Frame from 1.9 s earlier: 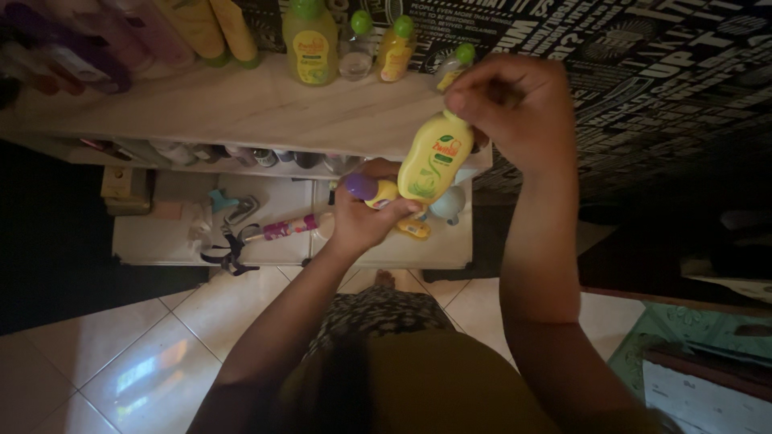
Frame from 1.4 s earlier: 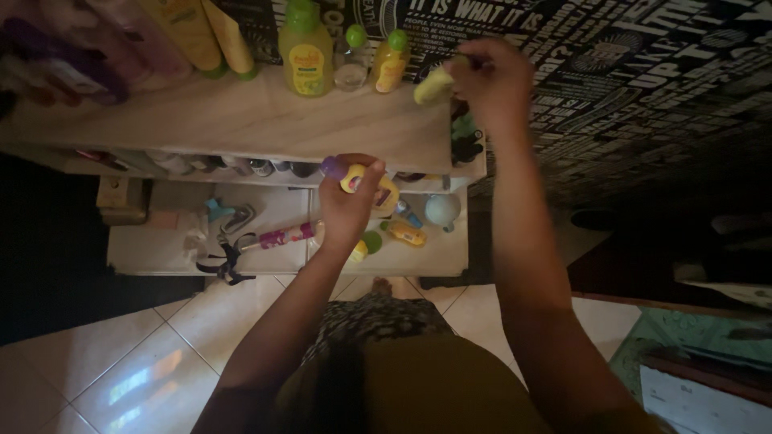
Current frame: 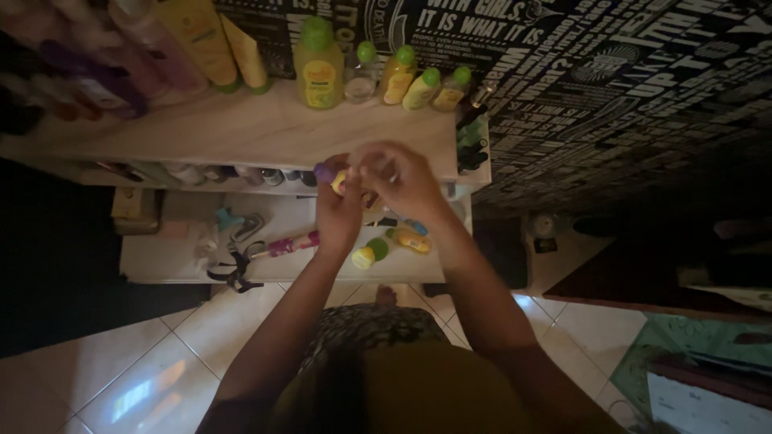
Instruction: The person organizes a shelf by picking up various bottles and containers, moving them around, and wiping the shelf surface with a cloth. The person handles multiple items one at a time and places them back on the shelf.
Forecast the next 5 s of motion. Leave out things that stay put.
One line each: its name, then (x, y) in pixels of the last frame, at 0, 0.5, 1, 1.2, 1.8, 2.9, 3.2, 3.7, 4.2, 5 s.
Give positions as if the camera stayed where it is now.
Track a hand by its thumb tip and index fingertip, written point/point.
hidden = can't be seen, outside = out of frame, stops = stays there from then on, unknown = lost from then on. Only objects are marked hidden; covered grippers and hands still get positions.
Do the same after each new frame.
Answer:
yellow bottle with purple cap: (341, 182) (367, 195) (366, 202) (371, 208) (411, 266) (386, 257) stops
yellow bottle with orange-yellow cap: (364, 257) (364, 257) (364, 257) (364, 257) (364, 257) (386, 245) (374, 206) (357, 186) (337, 127) (304, 115)
large green bottle with yellow label: (318, 66) (318, 66) (318, 66) (318, 66) (318, 66) (318, 66) (318, 66) (318, 66) (318, 66) (279, 41)
left hand: (353, 171)/(348, 160) (354, 190)/(351, 174) (346, 216)/(353, 209) (331, 217)/(336, 206) (368, 281)/(361, 253) (385, 234)/(376, 225) (336, 204)/(320, 176) (392, 230)/(396, 196) (311, 197)/(304, 176) (292, 55)/(284, 7)
right hand: (365, 168)/(369, 145) (368, 215)/(371, 188) (359, 213)/(373, 192) (364, 218)/(377, 200) (405, 269)/(417, 260) (377, 262)/(382, 228) (374, 233)/(375, 193) (380, 212)/(372, 183) (353, 122)/(337, 112) (316, 103)/(322, 81)

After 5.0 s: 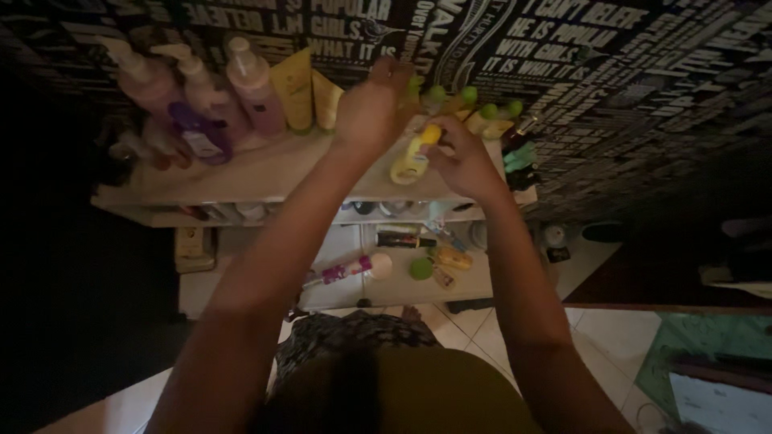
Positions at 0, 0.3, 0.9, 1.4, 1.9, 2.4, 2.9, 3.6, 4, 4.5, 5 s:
yellow bottle with orange-yellow cap: (414, 157) (408, 142) (394, 115) (405, 105) (419, 127) stops
white wiping tissue: hidden hidden hidden hidden (410, 206) (411, 265) hidden hidden (420, 251) (435, 225) (447, 202)
tall clear spray bottle with pink label: (341, 271) (341, 271) (341, 271) (341, 271) (341, 271) (341, 271) (350, 285) (388, 262) (441, 225) (511, 192) (508, 175)
large green bottle with yellow label: (408, 96) (390, 101) (378, 82) (385, 79) (388, 128) stops
left hand: (410, 107)/(409, 68) (386, 85)/(390, 59) (371, 83)/(366, 57) (389, 87)/(377, 43) (404, 197)/(415, 180) (413, 265)/(407, 258) (340, 278)/(335, 304) (394, 274)/(377, 261) (424, 247)/(408, 216) (458, 235)/(470, 192) (456, 204)/(455, 192)
right hand: (423, 146)/(427, 127) (419, 138)/(420, 116) (407, 107)/(405, 85) (414, 100)/(420, 72) (463, 183)/(462, 185) (428, 274)/(424, 259) (441, 252)/(444, 235) (388, 275)/(390, 249) (440, 236)/(450, 224) (502, 205)/(511, 190) (526, 178)/(540, 154)

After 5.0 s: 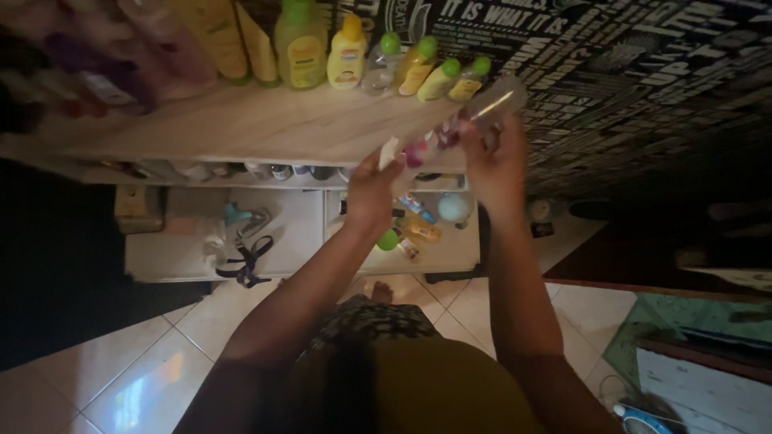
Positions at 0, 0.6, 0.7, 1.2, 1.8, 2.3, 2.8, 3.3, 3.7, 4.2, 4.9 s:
white wiping tissue: (390, 157) (395, 173) (396, 175) (399, 179) (377, 215) (373, 274) (372, 272) (369, 260) (367, 250) (364, 242) (381, 239)
tall clear spray bottle with pink label: (456, 127) (471, 89) (472, 87) (473, 88) (472, 97) stops
left hand: (398, 159)/(399, 145) (384, 165)/(397, 148) (390, 173)/(397, 152) (379, 163)/(400, 154) (362, 195)/(374, 199) (369, 260)/(372, 257) (369, 260)/(372, 252) (365, 251)/(368, 243) (378, 242)/(372, 237) (372, 237)/(369, 231) (388, 242)/(381, 222)
right hand: (467, 129)/(483, 101) (469, 91)/(492, 64) (469, 88)/(488, 67) (466, 89)/(483, 67) (406, 225)/(409, 218) (391, 259)/(388, 232) (410, 237)/(414, 221) (413, 214)/(418, 192) (414, 215)/(420, 202) (408, 226)/(424, 213) (448, 223)/(453, 215)

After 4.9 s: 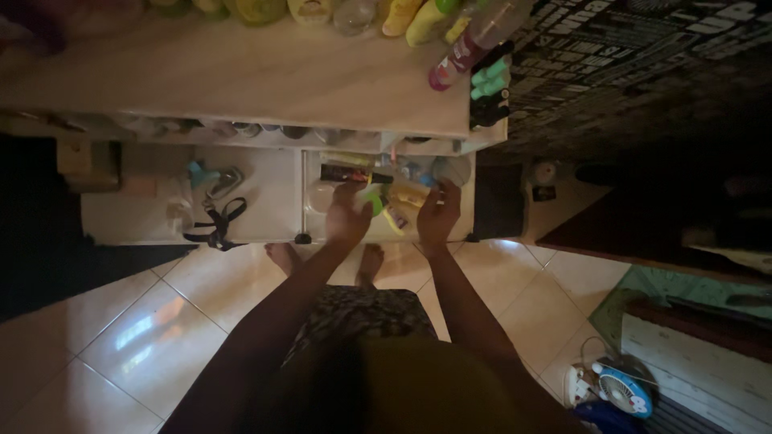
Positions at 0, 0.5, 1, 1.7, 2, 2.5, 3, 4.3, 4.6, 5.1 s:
tall clear spray bottle with pink label: (472, 46) (472, 46) (472, 46) (472, 46) (472, 46) (477, 8) outside (400, 12) stops
small spray bottle with blue cap: (417, 174) (428, 220) (424, 282) (344, 299) (393, 165) (437, 21) (393, 18) (329, 136) (399, 110) (465, 39)
black bottle with yellow ring: (353, 175) (353, 175) (353, 175) (353, 175) (353, 175) (353, 175) (353, 175) (371, 169) (402, 167) (501, 77)
left hand: (369, 205)/(361, 184) (424, 228)/(408, 210) (424, 256)/(404, 235) (358, 266)/(331, 226) (389, 162)/(367, 131) (423, 62)/(405, 26) (398, 62)/(366, 26) (352, 162)/(331, 138) (402, 135)/(383, 107) (442, 75)/(438, 48)
right hand: (435, 188)/(440, 179) (429, 199)/(435, 186) (439, 221)/(432, 205) (374, 218)/(376, 197) (411, 117)/(419, 84) (476, 25)/outside (414, 29)/outside (382, 162)/(384, 163) (399, 173)/(405, 162) (527, 78)/(540, 44)

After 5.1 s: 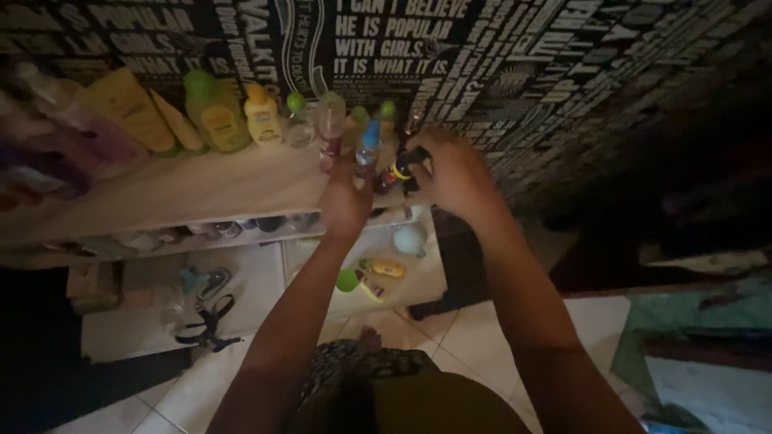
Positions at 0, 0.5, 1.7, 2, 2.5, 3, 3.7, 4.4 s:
white wiping tissue: hidden hidden (288, 243) (256, 282) (239, 272) (280, 250) (270, 188) (284, 190)
tall clear spray bottle with pink label: (330, 133) (330, 133) (330, 133) (330, 133) (330, 133) (330, 133) (315, 137) (299, 147)
black bottle with yellow ring: (399, 171) (391, 149) stops
slim pale bottle with white cap: (312, 252) (312, 252) (312, 252) (312, 252) (306, 260) (280, 235) (275, 169) (292, 167)
left hand: (368, 177)/(359, 160) (365, 173)/(349, 141) (259, 220)/(280, 205) (226, 265)/(240, 235) (226, 262)/(217, 252) (299, 247)/(281, 223) (291, 188)/(269, 163) (307, 193)/(285, 164)
right hand: (413, 169)/(414, 146) (397, 142)/(393, 114) (325, 268)/(327, 262) (334, 276)/(337, 256) (324, 271)/(331, 261) (294, 243)/(303, 223) (304, 139)/(305, 110) (298, 151)/(301, 117)

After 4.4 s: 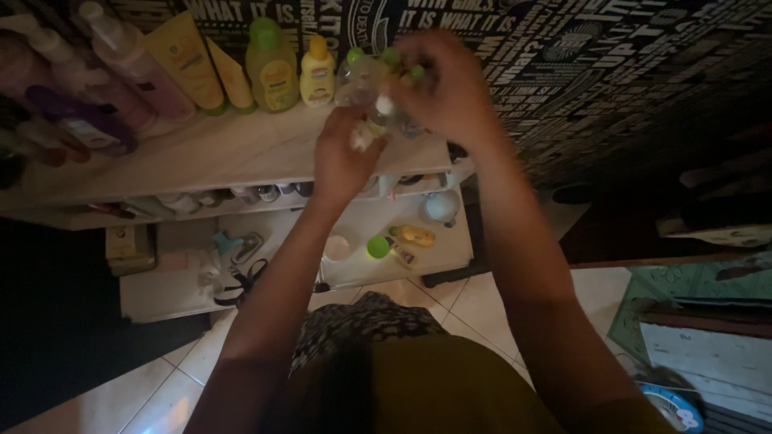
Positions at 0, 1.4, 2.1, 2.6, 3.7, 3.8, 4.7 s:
white wiping tissue: (363, 136) (356, 206) hidden hidden hidden hidden hidden
slim pale bottle with white cap: (381, 111) (412, 99) (412, 99) (412, 99) hidden hidden hidden
small jar with green lid: (379, 247) (379, 247) (382, 258) (380, 236) (328, 129) (330, 125) (325, 111)
round jar with peach lid: (337, 247) hidden (345, 258) (343, 250) (298, 140) (305, 139) hidden
left hand: (385, 140)/(367, 109) (374, 192)/(362, 189) (350, 274)/(338, 236) (358, 260)/(322, 233) (310, 162)/(269, 111) (317, 160)/(281, 110) (288, 169)/(282, 149)
right hand: (390, 94)/(397, 57) (398, 180)/(400, 179) (385, 271)/(381, 246) (381, 251)/(383, 214) (327, 148)/(331, 120) (326, 150)/(333, 120) (241, 103)/(241, 70)

